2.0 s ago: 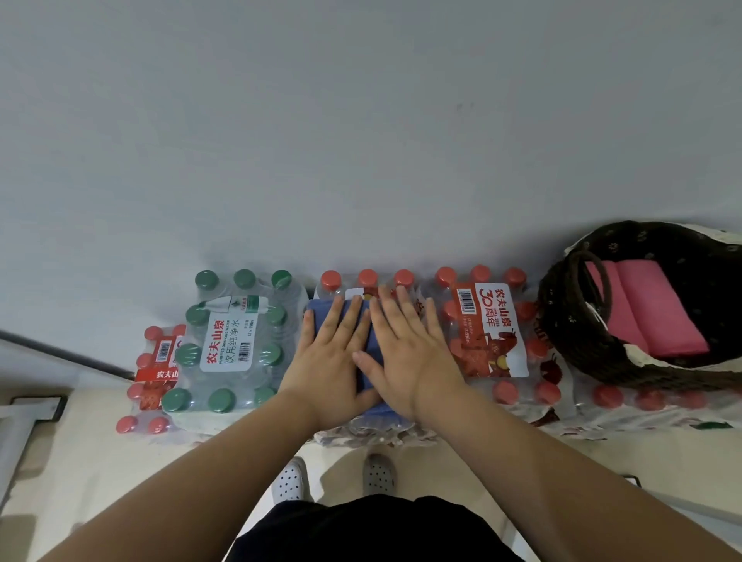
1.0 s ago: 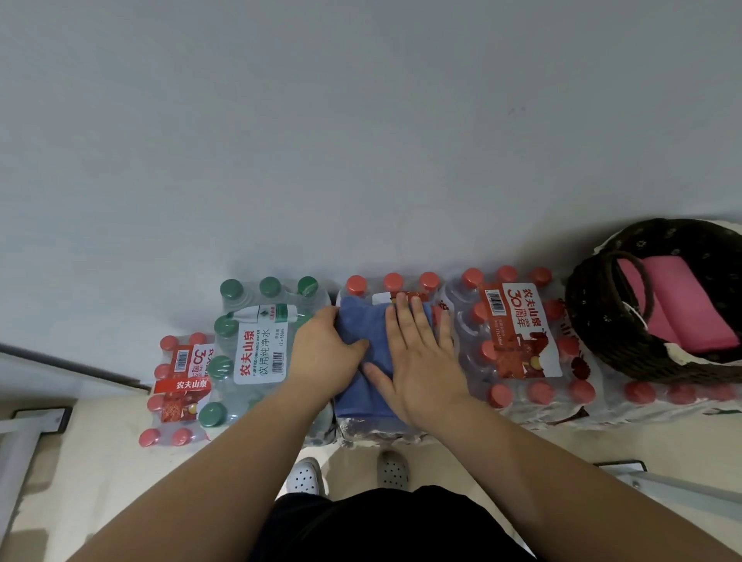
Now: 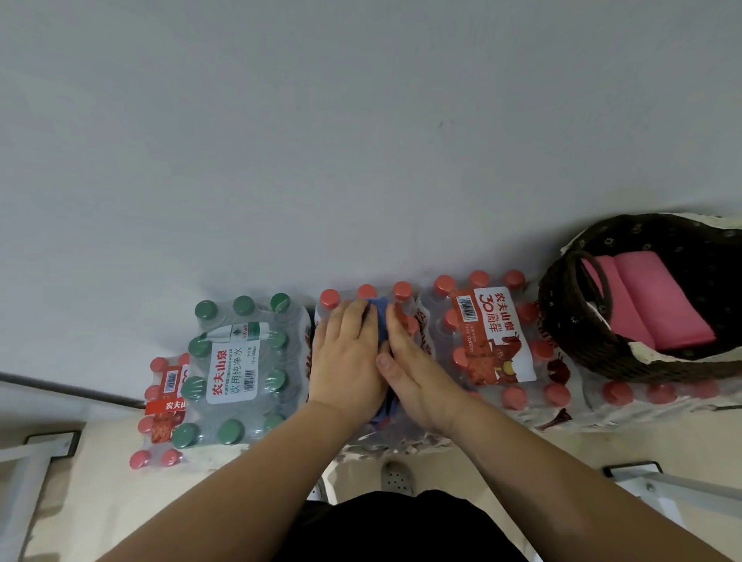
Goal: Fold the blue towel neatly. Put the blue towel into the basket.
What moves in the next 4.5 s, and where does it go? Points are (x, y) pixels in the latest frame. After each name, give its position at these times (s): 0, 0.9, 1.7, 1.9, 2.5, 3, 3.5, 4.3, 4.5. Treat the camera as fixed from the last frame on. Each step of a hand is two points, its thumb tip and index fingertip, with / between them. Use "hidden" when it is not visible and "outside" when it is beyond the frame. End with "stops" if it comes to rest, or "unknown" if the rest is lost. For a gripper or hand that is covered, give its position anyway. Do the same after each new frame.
blue towel: (377, 353) (370, 360) (530, 280) (657, 255) (682, 289) (674, 303) (674, 298) (695, 287) (711, 285)
left hand: (387, 350)/(376, 308) (376, 351)/(370, 312) (561, 263)/(562, 197) (692, 248)/(708, 175) (693, 344)/(658, 299) (683, 325)/(663, 290) (676, 333)/(665, 280) (690, 327)/(673, 273) (711, 327)/(697, 281)
right hand: (371, 349)/(388, 302) (378, 362)/(390, 315) (570, 222)/(589, 179) (717, 197)/outside (722, 268)/(699, 249) (729, 284)/(711, 259) (699, 320)/(687, 268) (696, 306)/(696, 271) (728, 308)/(733, 273)

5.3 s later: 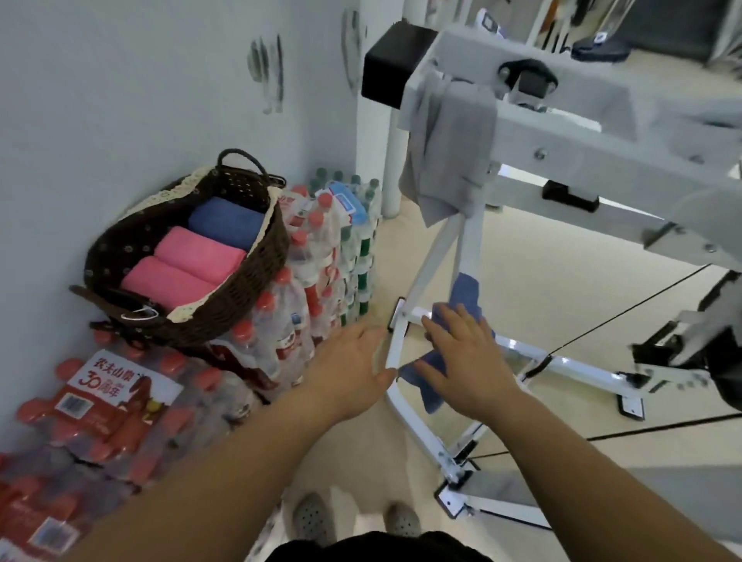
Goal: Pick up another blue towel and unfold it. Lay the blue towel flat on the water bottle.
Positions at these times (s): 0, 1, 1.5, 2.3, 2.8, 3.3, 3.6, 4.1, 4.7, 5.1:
blue towel: (446, 342) (447, 331) (445, 373) outside outside outside outside outside outside (53, 554)
left hand: (397, 362)/(386, 326) (458, 360)/(457, 363) (410, 432)/(414, 445) outside outside outside outside outside outside outside
right hand: (412, 361)/(422, 314) (472, 382)/(479, 342) (445, 407)/(445, 407) outside outside outside (187, 498)/(195, 504) (87, 399)/(89, 406) (7, 501)/(10, 430) (40, 467)/(45, 404)

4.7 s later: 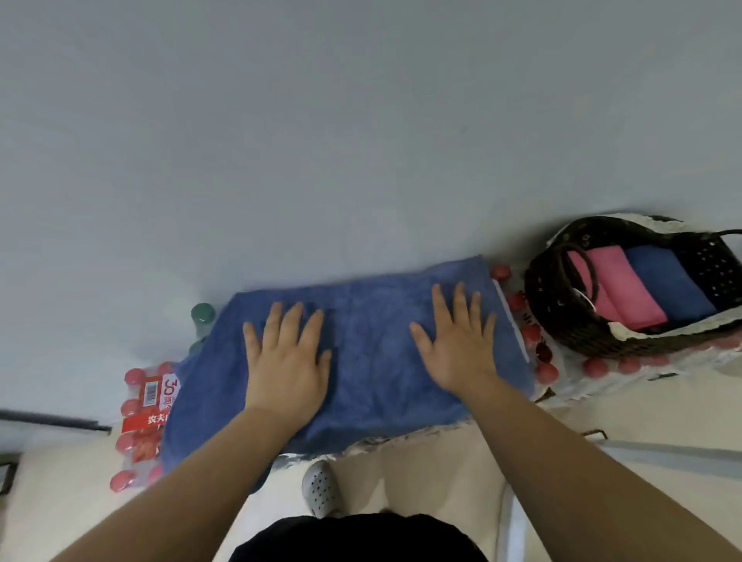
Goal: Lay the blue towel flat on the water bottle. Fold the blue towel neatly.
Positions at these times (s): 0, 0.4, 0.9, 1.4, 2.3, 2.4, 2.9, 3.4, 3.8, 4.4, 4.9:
blue towel: (354, 359) (356, 352) (368, 352) (381, 352) (310, 365) (302, 367) (308, 366) (305, 368) (286, 368) (303, 373) (417, 361)
left hand: (324, 352)/(312, 319) (327, 353)/(304, 304) (249, 358)/(222, 330) (173, 356)/(187, 376) (156, 300)/(158, 309) (170, 309)/(173, 316) (190, 365)/(176, 348) (160, 406)/(157, 416) (145, 436)/(146, 424) (168, 467)/(160, 438) (450, 422)/(440, 400)
right hand: (415, 325)/(441, 287) (436, 323)/(459, 288) (374, 326)/(388, 280) (296, 380)/(291, 325) (242, 340)/(264, 305) (197, 335)/(212, 309) (202, 320)/(193, 329) (170, 297)/(163, 291) (156, 303)/(153, 287) (190, 281)/(179, 271) (376, 252)/(361, 234)

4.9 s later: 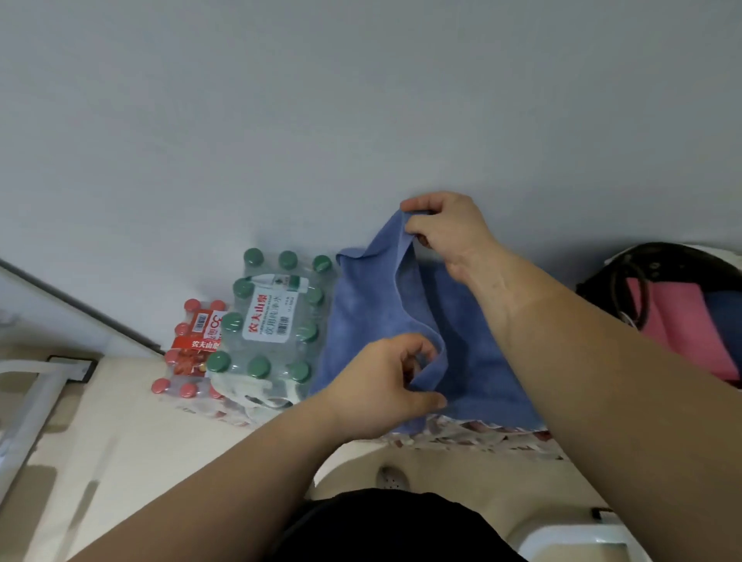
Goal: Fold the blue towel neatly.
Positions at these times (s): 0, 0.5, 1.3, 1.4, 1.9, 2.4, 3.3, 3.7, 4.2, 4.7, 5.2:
blue towel: (423, 336) (438, 338) (442, 336) (443, 333) (443, 326) (371, 333) (286, 332) (302, 332) (306, 337) (306, 332) (315, 337)
left hand: (438, 399)/(433, 374) (449, 411)/(461, 401) (350, 364)/(335, 361) (345, 371)/(321, 363) (347, 379)/(337, 385) (273, 391)/(266, 392) (216, 356)/(212, 328) (322, 376)/(303, 365) (359, 393)/(341, 406) (332, 397)/(321, 402) (391, 405)/(384, 417)
right hand: (411, 228)/(401, 209) (461, 278)/(451, 264) (399, 288)/(413, 247) (361, 295)/(366, 266) (338, 297)/(363, 284) (253, 288)/(295, 256) (348, 303)/(386, 282) (356, 301)/(390, 271) (343, 304)/(354, 282) (348, 269)/(351, 255) (397, 313)/(402, 288)

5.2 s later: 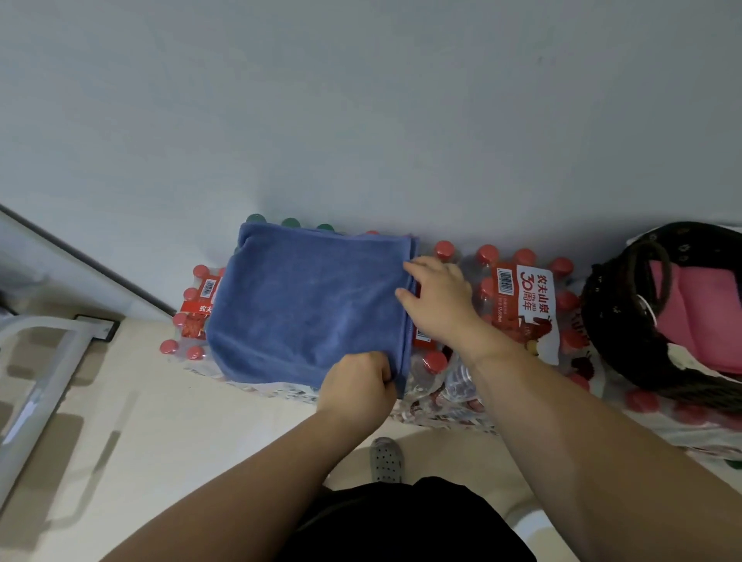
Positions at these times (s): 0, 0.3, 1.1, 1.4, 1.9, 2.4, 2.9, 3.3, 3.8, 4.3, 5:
blue towel: (313, 306) (321, 310) (327, 307) (329, 307) (301, 305) (305, 347) (314, 377) (319, 334) (324, 309) (333, 271) (318, 298)
left hand: (386, 379)/(377, 389) (385, 386)/(378, 391) (250, 227)/(251, 215) (259, 233)/(260, 235) (223, 236)/(210, 233) (194, 269)/(175, 276) (178, 281)/(181, 280) (203, 251)/(223, 247) (244, 213)/(254, 209) (258, 186)/(266, 177) (207, 300)/(225, 290)
right hand: (399, 286)/(406, 261) (412, 256)/(416, 236) (401, 249)/(393, 240) (403, 253)/(410, 250) (408, 256)/(410, 254) (456, 322)/(462, 318) (470, 321)/(463, 319) (455, 281)/(448, 289) (444, 252)/(437, 243) (440, 206)/(433, 204) (411, 344)/(409, 332)

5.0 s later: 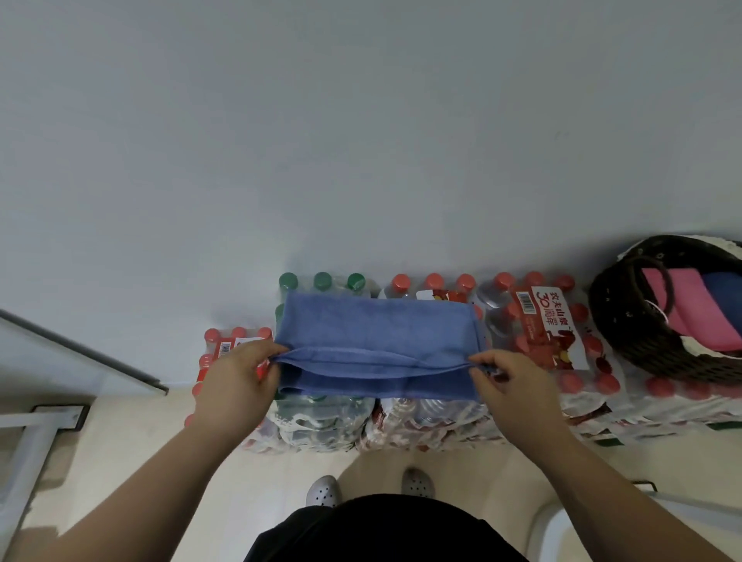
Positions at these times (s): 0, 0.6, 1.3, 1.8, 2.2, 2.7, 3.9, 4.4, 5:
blue towel: (380, 345) (377, 349) (382, 349) (381, 348) (382, 350) (397, 344) (444, 347) (445, 346) (437, 345)
left hand: (270, 366)/(288, 353) (324, 402)/(327, 383) (370, 356)/(339, 302) (330, 349)/(307, 310) (320, 358)/(304, 315) (350, 346)/(350, 276) (479, 364)/(444, 302) (497, 373)/(461, 305) (417, 342)/(391, 304)
right hand: (474, 373)/(470, 362) (421, 394)/(427, 362) (392, 341)/(417, 301) (363, 340)/(394, 289) (347, 352)/(377, 307) (383, 323)/(404, 292) (464, 340)/(471, 331) (478, 331)/(489, 339) (429, 347)/(444, 297)

